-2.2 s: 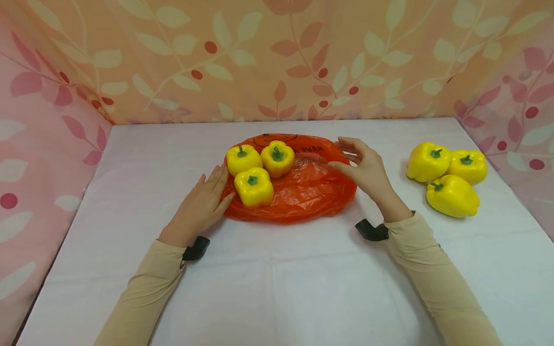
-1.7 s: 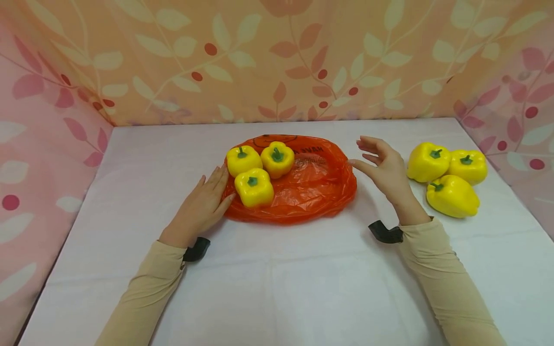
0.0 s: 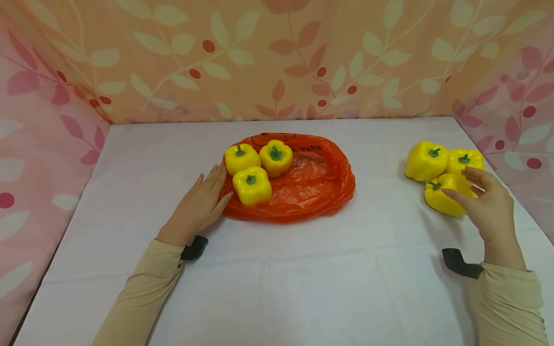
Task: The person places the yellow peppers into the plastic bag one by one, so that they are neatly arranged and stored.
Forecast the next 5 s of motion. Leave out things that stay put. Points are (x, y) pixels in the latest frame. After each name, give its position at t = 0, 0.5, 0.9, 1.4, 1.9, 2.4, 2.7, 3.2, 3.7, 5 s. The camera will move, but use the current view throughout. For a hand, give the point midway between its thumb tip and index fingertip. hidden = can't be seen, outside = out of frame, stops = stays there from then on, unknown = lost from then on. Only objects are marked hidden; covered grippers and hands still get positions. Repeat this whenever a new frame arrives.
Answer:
yellow bell pepper: (450, 194) (449, 194) (449, 194) (435, 193) (417, 192) (402, 190) (398, 189) (390, 183) (369, 176) (310, 170)
yellow bell pepper: (466, 163) (466, 163) (466, 163) (448, 163) (441, 167) stops
yellow bell pepper: (427, 161) (427, 161) (427, 161) (410, 154) (374, 143) stops
right hand: (458, 176) (456, 181) (456, 183) (446, 182) (429, 182) (415, 181) (410, 181) (402, 175) (379, 168) (320, 163)

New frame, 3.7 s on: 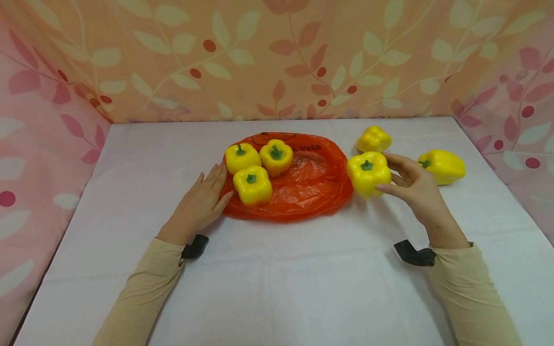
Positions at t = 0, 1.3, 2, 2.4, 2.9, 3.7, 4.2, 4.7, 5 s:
yellow bell pepper: (369, 175) (311, 169) (289, 181) stops
right hand: (379, 168) (320, 162) (295, 174) (295, 175) stops

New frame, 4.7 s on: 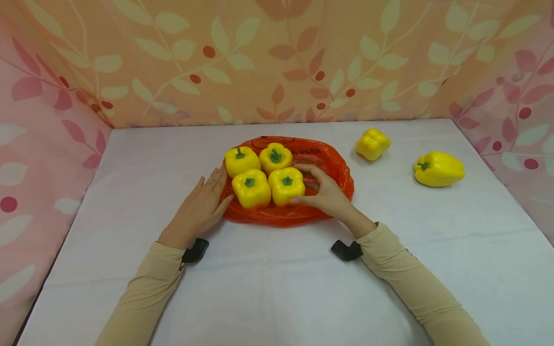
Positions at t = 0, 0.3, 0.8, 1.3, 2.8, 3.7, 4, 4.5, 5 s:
right hand: (291, 182) (292, 181) (308, 167) (337, 150) (440, 154) (440, 159) (438, 161) (441, 163) (444, 162)

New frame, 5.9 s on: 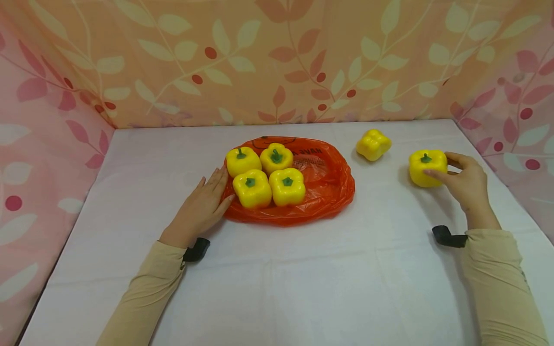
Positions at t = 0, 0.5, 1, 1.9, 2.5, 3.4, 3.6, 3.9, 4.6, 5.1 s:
yellow bell pepper: (428, 168) (420, 164) (415, 159) (397, 153) (364, 150) (315, 155) (313, 157) stops
right hand: (439, 158) (432, 154) (426, 151) (407, 146) (374, 143) (323, 147) (321, 148) stops

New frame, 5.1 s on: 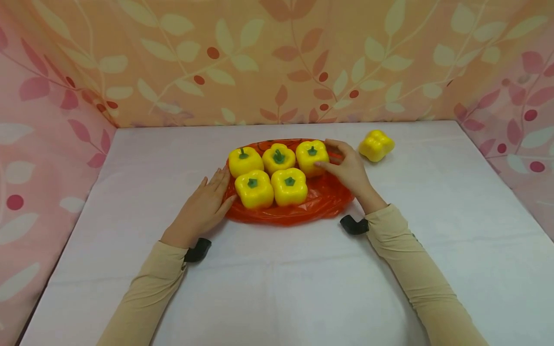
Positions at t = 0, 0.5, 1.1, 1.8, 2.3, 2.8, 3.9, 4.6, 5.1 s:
yellow bell pepper: (376, 146) (376, 146) (376, 146) (376, 146) (376, 146) (376, 146) (364, 158) (366, 157) (369, 149)
right hand: (320, 151) (319, 151) (320, 153) (355, 131) (392, 120) (392, 130) (377, 148) (374, 145) (380, 138)

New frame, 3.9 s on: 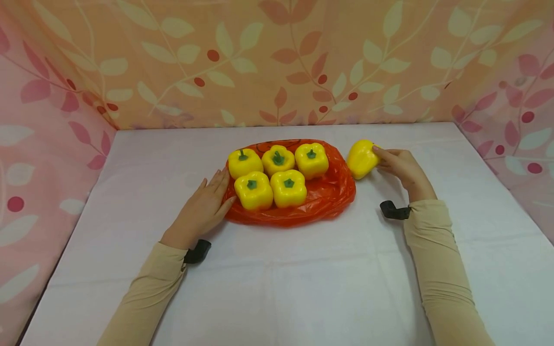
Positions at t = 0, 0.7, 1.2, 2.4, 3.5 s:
yellow bell pepper: (363, 160) (364, 158) (367, 151) (333, 174) (324, 182)
right hand: (376, 149) (373, 146) (378, 139) (340, 166) (330, 178)

